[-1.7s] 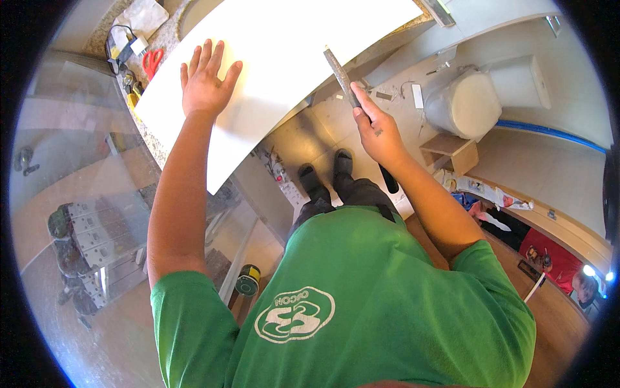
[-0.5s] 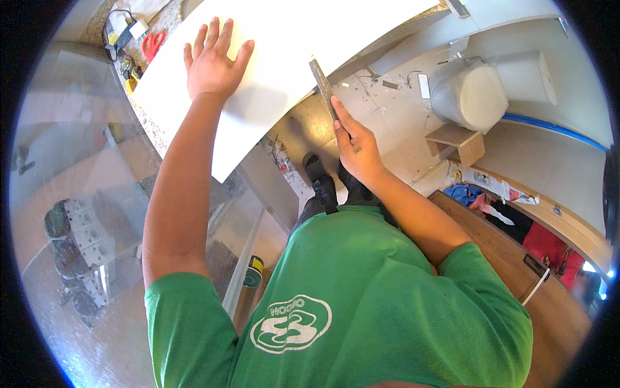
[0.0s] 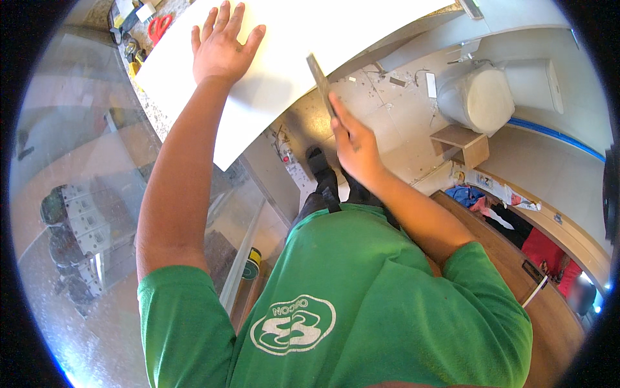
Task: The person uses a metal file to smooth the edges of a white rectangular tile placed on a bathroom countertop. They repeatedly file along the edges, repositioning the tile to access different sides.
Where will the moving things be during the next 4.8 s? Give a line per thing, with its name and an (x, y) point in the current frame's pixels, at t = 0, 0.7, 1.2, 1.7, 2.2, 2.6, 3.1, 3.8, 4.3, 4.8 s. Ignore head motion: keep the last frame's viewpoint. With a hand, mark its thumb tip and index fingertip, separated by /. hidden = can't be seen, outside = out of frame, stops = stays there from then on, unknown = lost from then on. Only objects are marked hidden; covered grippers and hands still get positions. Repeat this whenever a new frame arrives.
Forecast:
metal file with black handle: (332, 112) (313, 126) (302, 141) (313, 114) (287, 138) (297, 131) (437, 171) (437, 188) (442, 164) (461, 121)
right hand: (334, 119)/(333, 91) (314, 136)/(310, 107) (310, 136)/(307, 106) (308, 138)/(305, 110) (294, 129)/(290, 98) (301, 131)/(299, 100) (435, 169)/(440, 155) (434, 189)/(438, 177) (440, 161)/(441, 148) (459, 118)/(456, 108)

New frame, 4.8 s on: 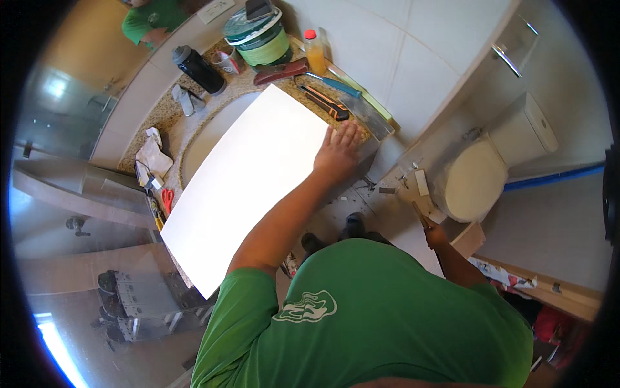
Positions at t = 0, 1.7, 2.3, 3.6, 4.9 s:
white rectangular tile: (242, 177) (249, 188) (246, 186) (246, 187) (256, 187)
metal file with black handle: (427, 228) (344, 89) (337, 85) (323, 94) (380, 151)
left hand: (356, 153)/(357, 127) (221, 290)/(225, 281) (215, 299)/(223, 283) (230, 261)/(232, 260) (203, 235)/(207, 234)
right hand: (424, 226)/(422, 216) (328, 92)/(326, 86) (321, 87)/(316, 83) (308, 93)/(307, 93) (366, 141)/(366, 136)

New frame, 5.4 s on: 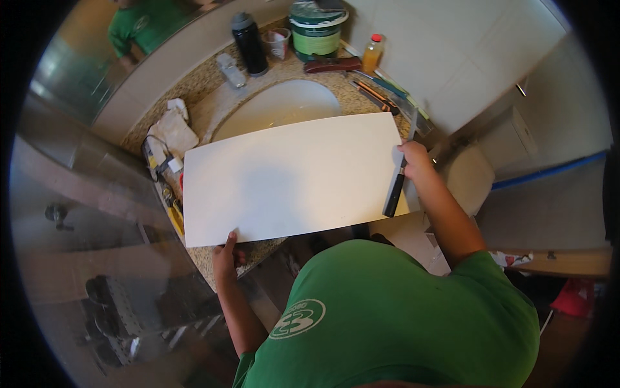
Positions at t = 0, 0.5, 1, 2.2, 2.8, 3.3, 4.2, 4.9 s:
metal file with black handle: (405, 160) (401, 166) (418, 171) (431, 252) (417, 225) (420, 225) (418, 216) (415, 219)
left hand: (232, 232)/(236, 242) (224, 232)/(232, 250) (264, 197)/(266, 206) (311, 158)/(282, 140) (305, 157)/(277, 140) (304, 155)/(276, 138) unknown
right hand: (396, 146)/(394, 141) (392, 155)/(393, 150) (409, 155)/(406, 157) (429, 252)/(421, 255) (419, 227)/(416, 234) (422, 226)/(420, 232) (421, 217)/(422, 225) (418, 220)/(421, 226)

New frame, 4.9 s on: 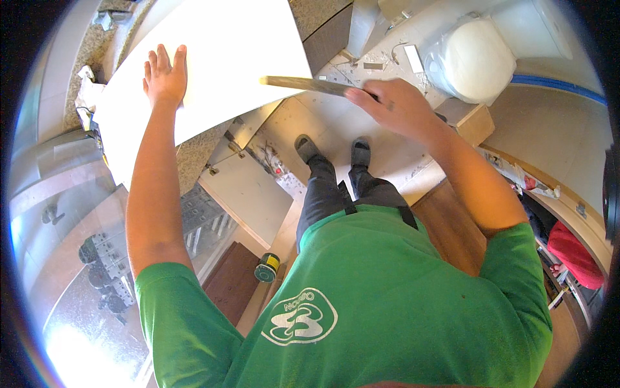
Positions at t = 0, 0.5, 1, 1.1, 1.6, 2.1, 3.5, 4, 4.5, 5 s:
metal file with black handle: (349, 91) (347, 84) (376, 93) (377, 109) (328, 43) (304, 27) (356, 55) (378, 106) (350, 84) (336, 73)
right hand: (345, 93)/(368, 104) (344, 84)/(362, 96) (383, 109)/(367, 79) (389, 123)/(369, 95) (342, 57)/(321, 35) (320, 40)/(299, 23) (363, 65)/(348, 41) (388, 120)/(371, 97) (364, 99)/(343, 76) (352, 87)/(327, 64)

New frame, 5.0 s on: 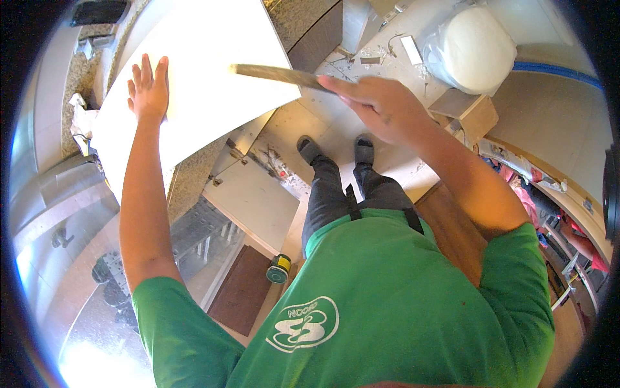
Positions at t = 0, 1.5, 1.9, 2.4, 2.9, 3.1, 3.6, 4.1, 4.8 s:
metal file with black handle: (326, 85) (299, 48) (377, 76) (349, 76) (323, 48) (320, 44) (306, 23) (289, 3) (310, 7)
right hand: (345, 98)/(316, 77) (321, 61)/(295, 44) (382, 91)/(370, 67) (383, 94)/(343, 72) (355, 60)/(314, 44) (355, 57)/(315, 42) (335, 34)/(297, 21) (315, 12)/(281, 1) (325, 13)/(294, 1)

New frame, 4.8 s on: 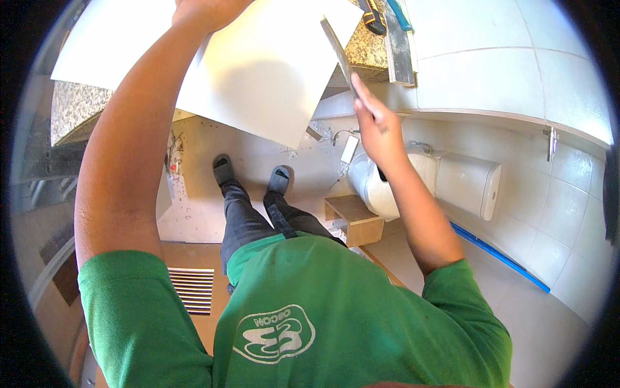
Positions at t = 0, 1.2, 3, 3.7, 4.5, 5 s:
metal file with black handle: (355, 93) (363, 109) (355, 95) (337, 170) (385, 169) (371, 171)
right hand: (356, 106)/(353, 79) (363, 111)/(361, 88) (353, 94)/(352, 69) (344, 185)/(337, 158) (383, 183)/(390, 158) (369, 183)/(374, 159)

